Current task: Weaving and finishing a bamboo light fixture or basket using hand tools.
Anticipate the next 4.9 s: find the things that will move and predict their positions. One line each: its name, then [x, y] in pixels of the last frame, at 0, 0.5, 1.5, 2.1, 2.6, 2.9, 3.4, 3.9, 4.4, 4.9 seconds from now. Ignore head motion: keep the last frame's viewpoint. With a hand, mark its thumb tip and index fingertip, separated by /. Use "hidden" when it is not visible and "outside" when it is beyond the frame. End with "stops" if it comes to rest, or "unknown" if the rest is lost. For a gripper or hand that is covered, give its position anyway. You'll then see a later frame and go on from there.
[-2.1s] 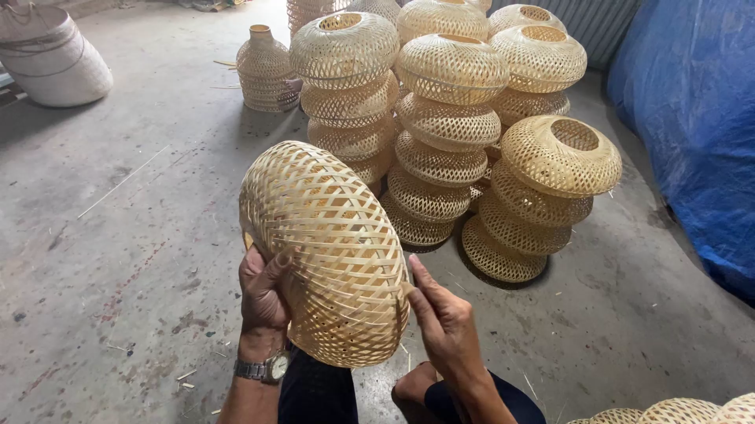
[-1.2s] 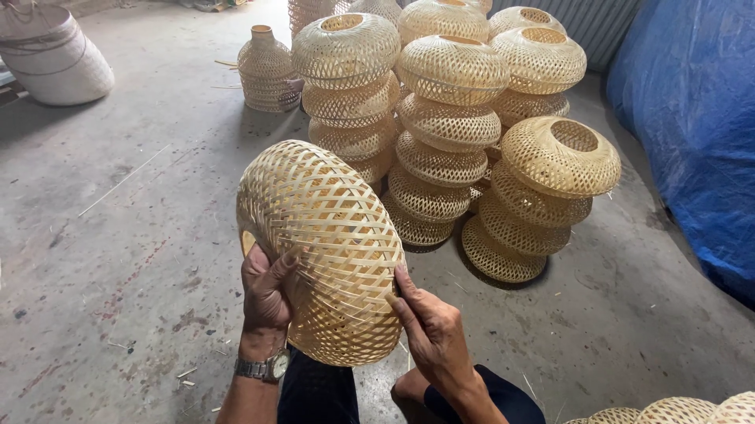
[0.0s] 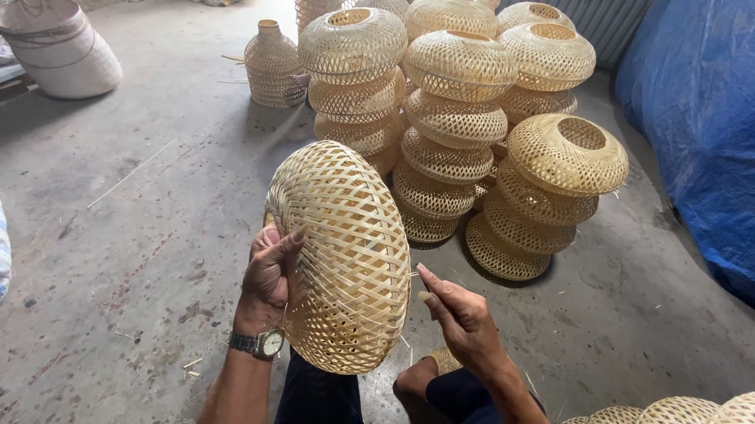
round woven bamboo lampshade: [339, 256] [341, 264] [356, 275] [371, 301] [375, 263] [375, 266] [364, 251] [349, 241] [347, 255] [341, 255]
wooden-handled knife: [454, 330] [441, 327] [511, 327] [557, 329] [464, 344] [464, 342] [466, 346] [457, 345] [476, 367] [480, 376]
left hand: [296, 231]/[296, 230] [287, 229]/[297, 223] [307, 232]/[322, 228] [364, 234]/[383, 231] [355, 231]/[366, 208] [354, 237]/[363, 210] [352, 248]/[357, 222] [353, 259]/[348, 222] [335, 261]/[333, 233] [321, 272]/[319, 244]
right hand: [419, 304]/[417, 267] [416, 304]/[418, 255] [435, 314]/[413, 284] [534, 275]/[542, 238] [430, 314]/[446, 290] [426, 314]/[444, 297] [458, 315]/[464, 275] [428, 306]/[441, 263] [488, 298]/[492, 274] [509, 311]/[512, 294]

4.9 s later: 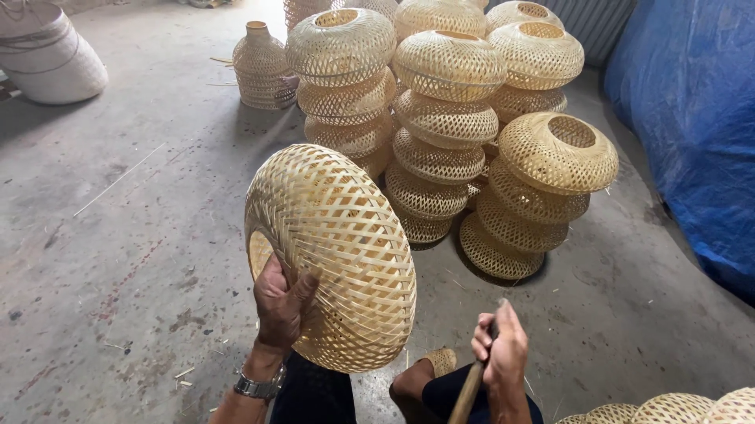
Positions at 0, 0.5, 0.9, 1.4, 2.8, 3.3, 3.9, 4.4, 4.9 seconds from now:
round woven bamboo lampshade: [332, 257] [326, 249] [321, 253] [328, 255] [314, 242] [327, 250] [318, 247] [324, 252] [335, 262]
wooden-handled knife: [474, 375] [432, 325] [434, 333] [433, 342] hidden [438, 316] [445, 357] [441, 364] [435, 382]
left hand: [311, 275]/[310, 246] [349, 294]/[331, 260] [351, 299]/[335, 266] [328, 261]/[328, 242] [310, 249]/[316, 232] [304, 250]/[310, 233] [317, 261]/[327, 242] [325, 271]/[342, 277] [330, 236]/[336, 220]
right hand: [502, 309]/[504, 293] [411, 309]/[434, 261] [407, 305]/[417, 263] [410, 305]/[413, 273] [405, 301]/[413, 264] [421, 293]/[434, 248] [430, 286]/[430, 262] [393, 308]/[425, 259] [402, 333]/[433, 294]

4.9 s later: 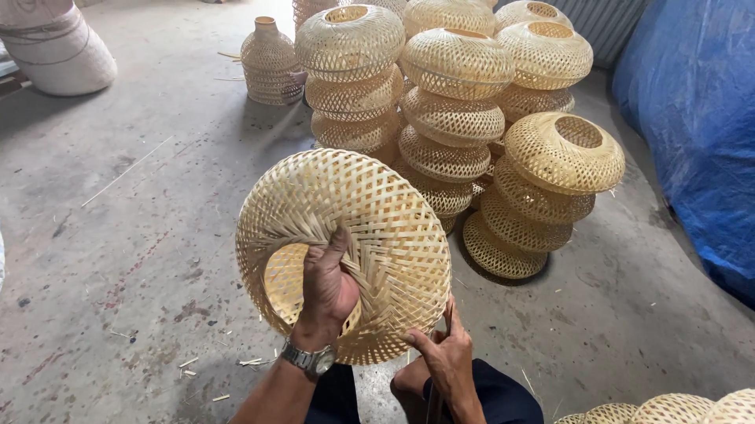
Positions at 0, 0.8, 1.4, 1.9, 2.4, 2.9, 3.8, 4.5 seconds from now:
round woven bamboo lampshade: [343, 256] [333, 245] [349, 258] [357, 264] [398, 247] [360, 266] [371, 290] [379, 291]
wooden-handled knife: [439, 377] [454, 365] [458, 345] [461, 357] [446, 396] [460, 357] [457, 387] [469, 392]
left hand: [339, 229]/[345, 214] [381, 273]/[387, 279] [409, 315]/[420, 311] [370, 267]/[370, 254] [361, 278]/[363, 250] [235, 293]/[285, 268] [258, 314]/[288, 299] [410, 326]/[372, 290]
right hand: [407, 328]/[439, 290] [449, 324]/[444, 315] [421, 306]/[453, 268] [428, 325]/[456, 290] [478, 357]/[455, 348] [476, 305]/[451, 309] [449, 345]/[459, 314] [452, 347]/[466, 312]

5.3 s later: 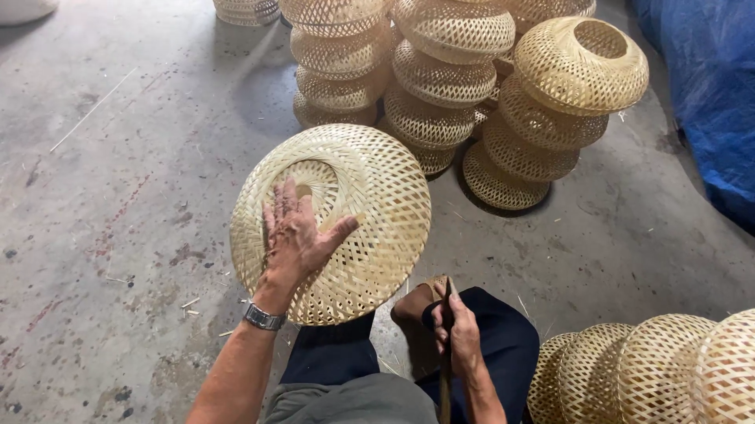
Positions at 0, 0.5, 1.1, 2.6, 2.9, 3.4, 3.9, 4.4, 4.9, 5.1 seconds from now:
round woven bamboo lampshade: [330, 224] [331, 221] [346, 203] [346, 201] [345, 200] [348, 203] [342, 191] [360, 218] [380, 232] [382, 232]
wooden-handled knife: [446, 350] [441, 348] [466, 328] [459, 288] [422, 314] [478, 295] [462, 293] [487, 283] stops
left hand: [357, 225]/[308, 191] [361, 268]/[310, 194] [373, 220]/[316, 203] [381, 244]/[321, 221] [382, 239]/[323, 224] [378, 237]/[326, 222] [382, 240]/[322, 216] [373, 236]/[331, 219] [377, 243]/[346, 217] [378, 245]/[351, 219]
right hand: [457, 293]/[441, 284] [446, 296]/[431, 289] [464, 278]/[475, 246] [436, 254]/[443, 218] [402, 279]/[406, 247] [465, 266]/[494, 236] [443, 262]/[455, 227] [453, 273]/[465, 236] [444, 289]/[449, 249] [443, 288]/[451, 257]

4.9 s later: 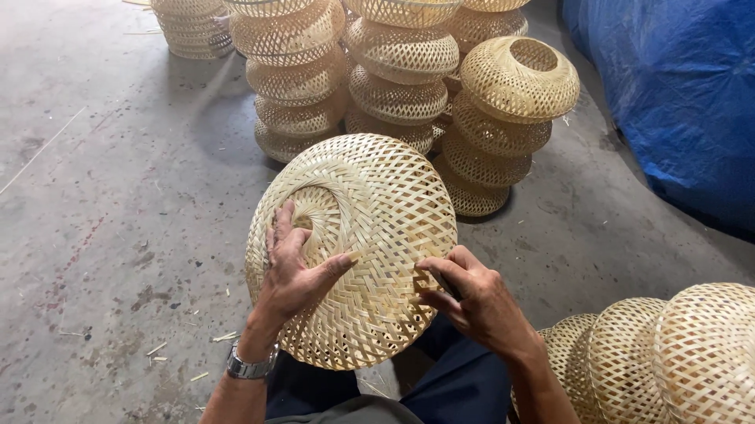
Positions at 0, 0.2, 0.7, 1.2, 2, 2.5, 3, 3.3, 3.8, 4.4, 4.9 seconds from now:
round woven bamboo lampshade: [352, 251] [353, 251] [356, 261] [359, 259] [328, 218] [325, 222] [320, 223] [334, 235] [351, 245] [349, 245] [346, 233]
wooden-handled knife: [458, 294] [457, 294] [480, 311] [475, 311] [442, 321] [438, 319] [407, 349] [465, 305] [522, 311] [490, 317] [517, 312]
left hand: [349, 262]/[317, 239] [350, 263]/[322, 240] [345, 266]/[328, 242] [346, 261]/[328, 238] [370, 266]/[319, 252] [372, 273]/[318, 252] [374, 274]/[320, 249] [364, 274]/[318, 247] [364, 278]/[330, 238] [363, 280]/[328, 245] [366, 280]/[335, 231]
right hand: [418, 301]/[419, 261] [416, 300]/[421, 269] [444, 305]/[446, 276] [448, 304]/[450, 280] [424, 294]/[444, 249] [417, 282]/[427, 245] [382, 327]/[383, 286] [436, 285]/[444, 238] [439, 299]/[435, 241] [439, 286]/[426, 254] [440, 293]/[439, 236]

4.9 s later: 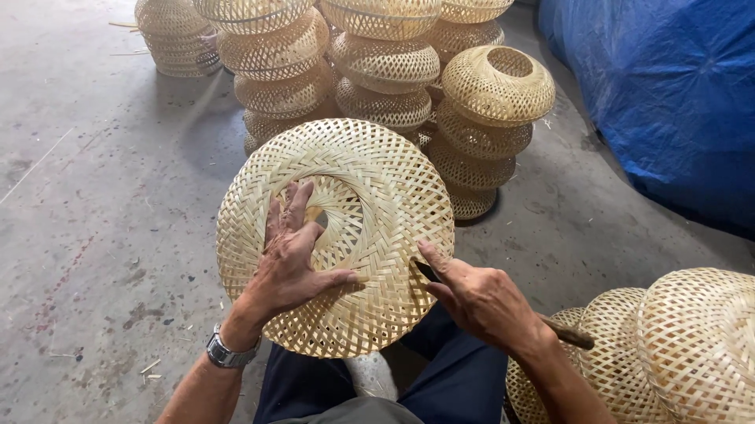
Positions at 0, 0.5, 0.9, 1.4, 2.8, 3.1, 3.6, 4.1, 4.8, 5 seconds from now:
round woven bamboo lampshade: [335, 237] [335, 246] [337, 246] [319, 241] [346, 227] [338, 235] [334, 232] [328, 224] [323, 229] [317, 225]
wooden-handled knife: [501, 304] [494, 302] [478, 313] [480, 316] [461, 338] [475, 309] [487, 310] [490, 312] [456, 308] [445, 310]
left hand: [356, 282]/[324, 235] [350, 286]/[321, 241] [352, 293]/[328, 220] [345, 291]/[315, 246] [347, 292]/[315, 248] [355, 280]/[317, 230] [359, 289]/[321, 235] [359, 286]/[317, 236] [360, 280]/[316, 226] [362, 282]/[314, 233]
right hand: [428, 290]/[424, 235] [421, 291]/[399, 257] [421, 300]/[406, 267] [437, 292]/[426, 256] [452, 277]/[441, 264] [456, 280]/[462, 244] [423, 285]/[416, 248] [416, 295]/[414, 242] [416, 289]/[425, 237] [410, 282]/[423, 229]

